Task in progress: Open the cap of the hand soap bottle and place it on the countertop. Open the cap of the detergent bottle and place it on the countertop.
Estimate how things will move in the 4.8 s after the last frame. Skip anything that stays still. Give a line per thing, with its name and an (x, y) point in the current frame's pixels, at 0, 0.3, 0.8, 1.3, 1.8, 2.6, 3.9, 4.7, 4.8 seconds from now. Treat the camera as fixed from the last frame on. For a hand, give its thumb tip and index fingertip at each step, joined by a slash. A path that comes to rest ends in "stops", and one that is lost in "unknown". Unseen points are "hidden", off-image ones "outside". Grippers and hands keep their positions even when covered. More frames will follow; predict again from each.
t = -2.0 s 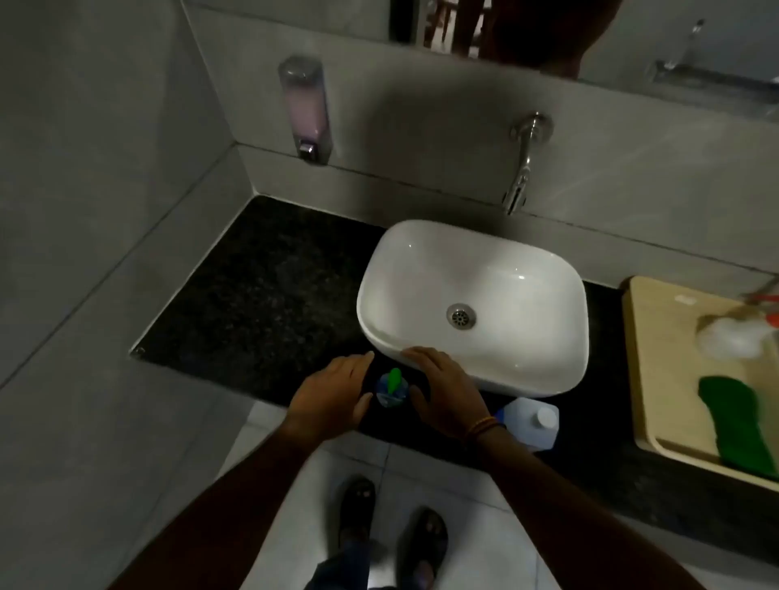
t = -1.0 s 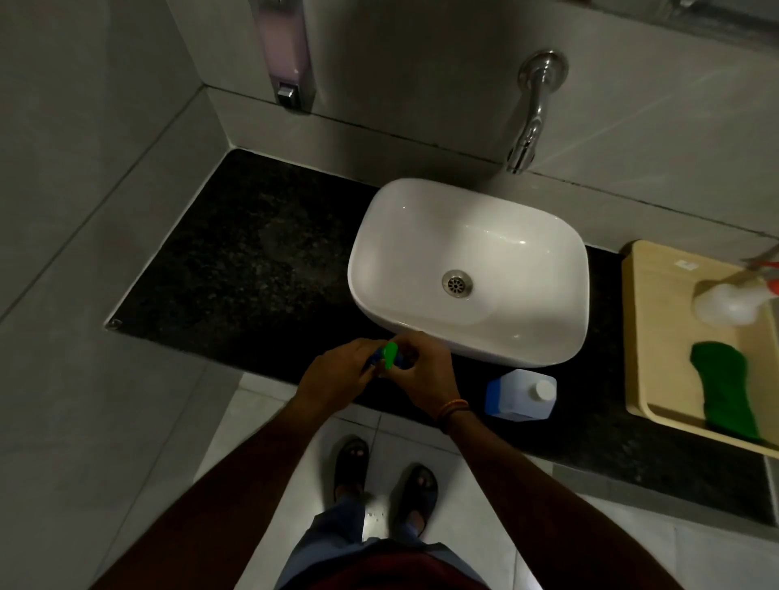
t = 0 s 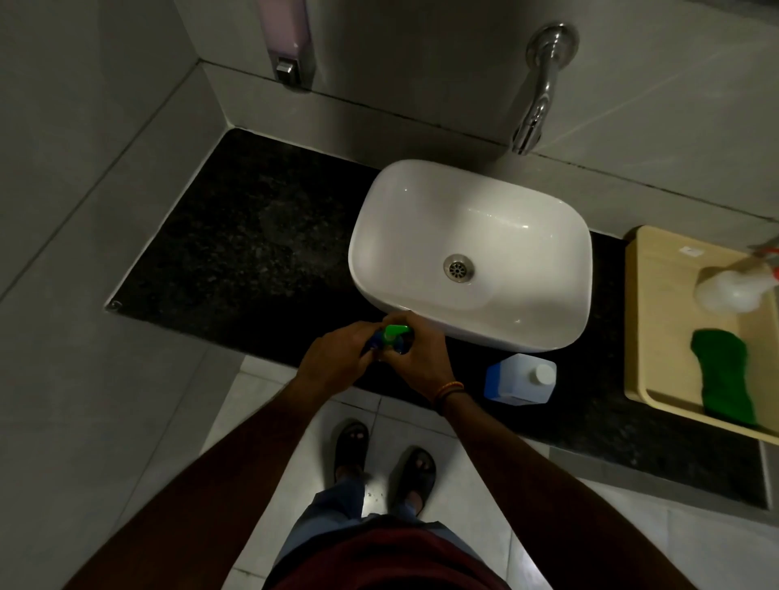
green pump cap with tube: (393, 333) (393, 330) (387, 332) (435, 289) (420, 346) (412, 351) stops
translucent detergent bottle: (521, 381) (521, 381) (521, 381) (521, 381) (521, 381) (521, 381) (541, 382) (538, 387) (535, 385)
left hand: (380, 350)/(382, 324) (385, 349)/(387, 322) (384, 350)/(379, 330) (384, 352)/(383, 323) (383, 349)/(382, 320) (361, 396)/(342, 363) (551, 384)/(545, 360) (541, 395)/(564, 371) (523, 391)/(558, 380)
right hand: (380, 350)/(386, 322) (379, 347)/(394, 328) (380, 348)/(391, 326) (428, 303)/(440, 280) (417, 354)/(422, 348) (421, 396)/(431, 373) (519, 400)/(536, 361) stops

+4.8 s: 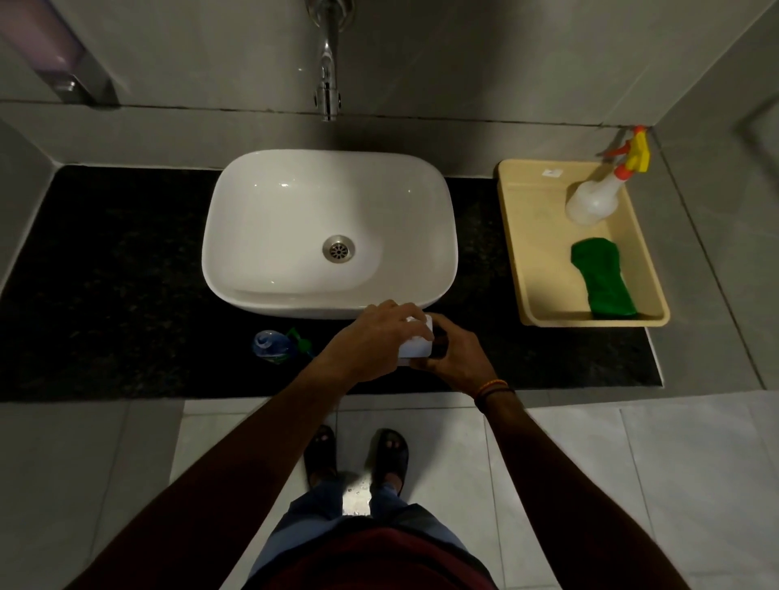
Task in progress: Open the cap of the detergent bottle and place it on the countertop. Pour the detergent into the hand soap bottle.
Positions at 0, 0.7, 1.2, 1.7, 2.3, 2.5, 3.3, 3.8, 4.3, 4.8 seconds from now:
small blue hand soap bottle: (274, 347) (274, 347) (274, 347) (274, 347) (274, 347) (274, 347) (278, 269) (280, 236) stops
translucent detergent bottle: (415, 342) (418, 338) (409, 340) (407, 339) (403, 340) (400, 341) (373, 237) (331, 191) (329, 192) (318, 185)
small white screw cap: (414, 327) (377, 336) (352, 342) (361, 351) stops
left hand: (402, 352)/(430, 331) (426, 338)/(407, 318) (355, 347)/(346, 334) (355, 359)/(357, 358) (274, 396)/(252, 381) (280, 377)/(255, 332) (291, 285)/(278, 246) (291, 249)/(270, 203) (294, 257)/(271, 207) (288, 257)/(268, 207)
right hand: (406, 360)/(416, 318) (407, 363)/(416, 320) (408, 365)/(417, 322) (410, 365)/(419, 322) (407, 372)/(418, 328) (402, 368)/(414, 326) (376, 269)/(410, 195) (364, 233)/(367, 132) (371, 231)/(359, 132) (361, 226)/(344, 123)

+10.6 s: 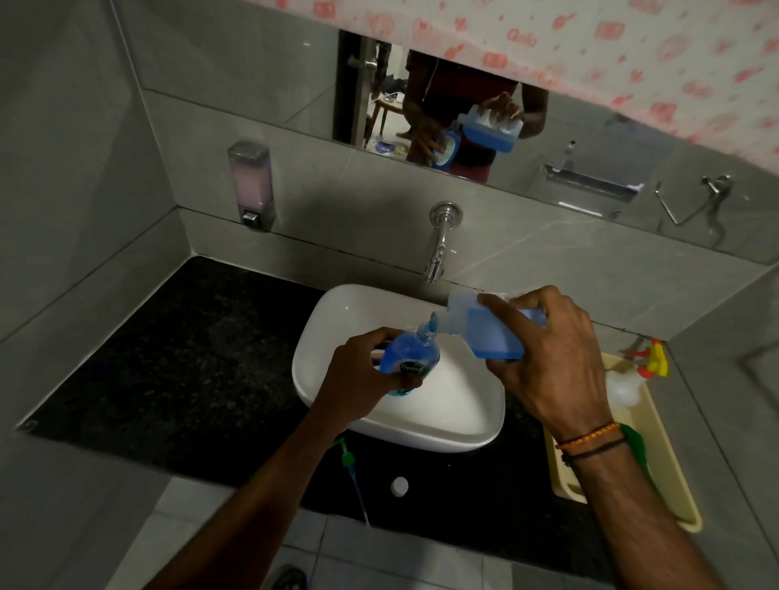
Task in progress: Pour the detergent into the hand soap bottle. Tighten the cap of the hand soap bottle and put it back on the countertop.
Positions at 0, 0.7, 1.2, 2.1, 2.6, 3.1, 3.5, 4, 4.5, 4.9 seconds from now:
small blue hand soap bottle: (410, 358) (409, 358) (409, 357) (408, 361) (385, 379) (298, 450) stops
translucent detergent bottle: (488, 326) (487, 326) (487, 326) (485, 330) (477, 373) (478, 474) (468, 479) (464, 479) stops
left hand: (422, 373)/(410, 336) (421, 374)/(408, 337) (421, 375)/(406, 337) (419, 377)/(406, 341) (394, 403)/(387, 361) (299, 479)/(305, 438) (300, 479)/(306, 439) (300, 480)/(308, 440) (293, 477)/(297, 436) (296, 470)/(299, 436)
right hand: (486, 357)/(493, 292) (486, 358)/(492, 294) (483, 362)/(494, 294) (483, 365)/(493, 297) (464, 392)/(487, 340) (476, 508)/(486, 457) (468, 513)/(479, 468) (465, 514)/(480, 468) (367, 506)/(382, 497) (343, 457)/(351, 453)

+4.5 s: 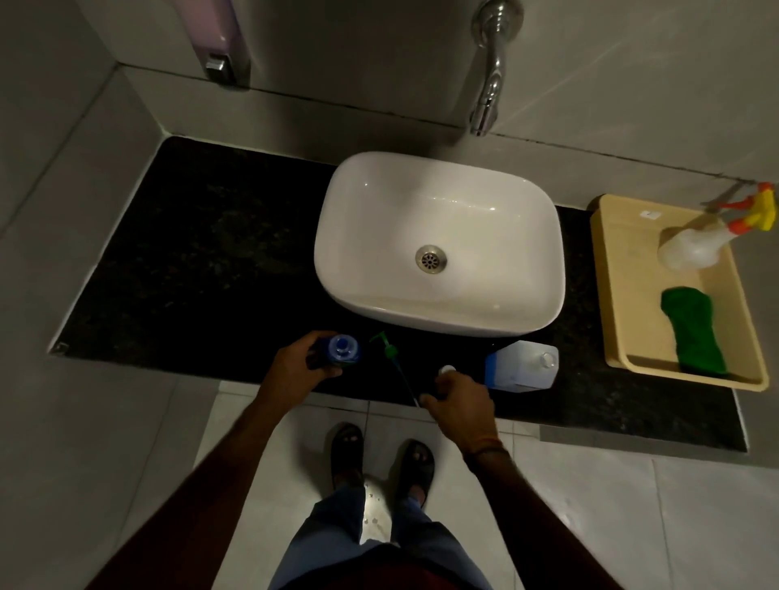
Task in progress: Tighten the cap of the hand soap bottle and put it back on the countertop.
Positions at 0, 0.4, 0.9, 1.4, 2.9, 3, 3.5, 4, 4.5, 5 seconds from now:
green pump cap with tube: (391, 352) (389, 347) (365, 299) (358, 297) (348, 340) (345, 342) (340, 340) stops
right hand: (420, 397)/(433, 386) (387, 351)/(395, 345) (354, 310)/(368, 289) (348, 306)/(361, 289) (343, 352)/(347, 333) (338, 349)/(353, 334) (337, 353)/(345, 334) (336, 349)/(342, 323) (334, 345)/(343, 305) (323, 331)/(333, 328)

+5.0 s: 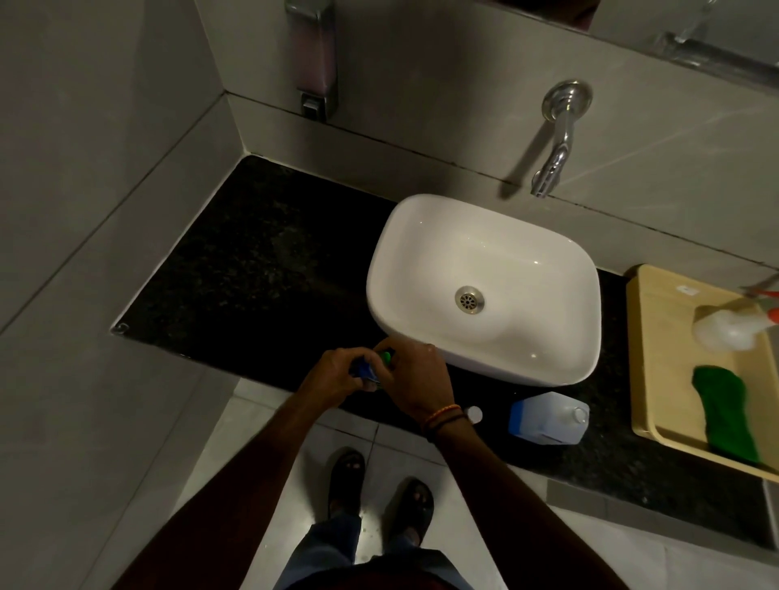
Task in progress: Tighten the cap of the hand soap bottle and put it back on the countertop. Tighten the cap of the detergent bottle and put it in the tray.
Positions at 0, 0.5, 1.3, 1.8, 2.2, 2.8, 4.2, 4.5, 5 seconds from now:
small blue hand soap bottle: (369, 371) (375, 371) (330, 329) (341, 293) (342, 291) (351, 297) stops
green pump cap with tube: (386, 359) (385, 368) (333, 318) (342, 278) (345, 275) (349, 281) stops
small white screw cap: (473, 415) (473, 415) (473, 415) (473, 415) (473, 415) (473, 415) (589, 410) (586, 414) (583, 415)
left hand: (367, 392)/(379, 372) (368, 386)/(374, 356) (334, 343)/(331, 313) (344, 307)/(340, 279) (344, 306)/(343, 276) (398, 448)/(393, 412) (576, 426)/(595, 412) (590, 427)/(598, 405) (586, 424)/(600, 410)
right hand: (370, 351)/(378, 350) (370, 384)/(378, 350) (338, 348)/(349, 334) (342, 312)/(350, 307) (344, 310)/(355, 304) (406, 467)/(407, 441) (538, 441)/(549, 411) (539, 440)/(553, 409) (536, 438)/(547, 416)

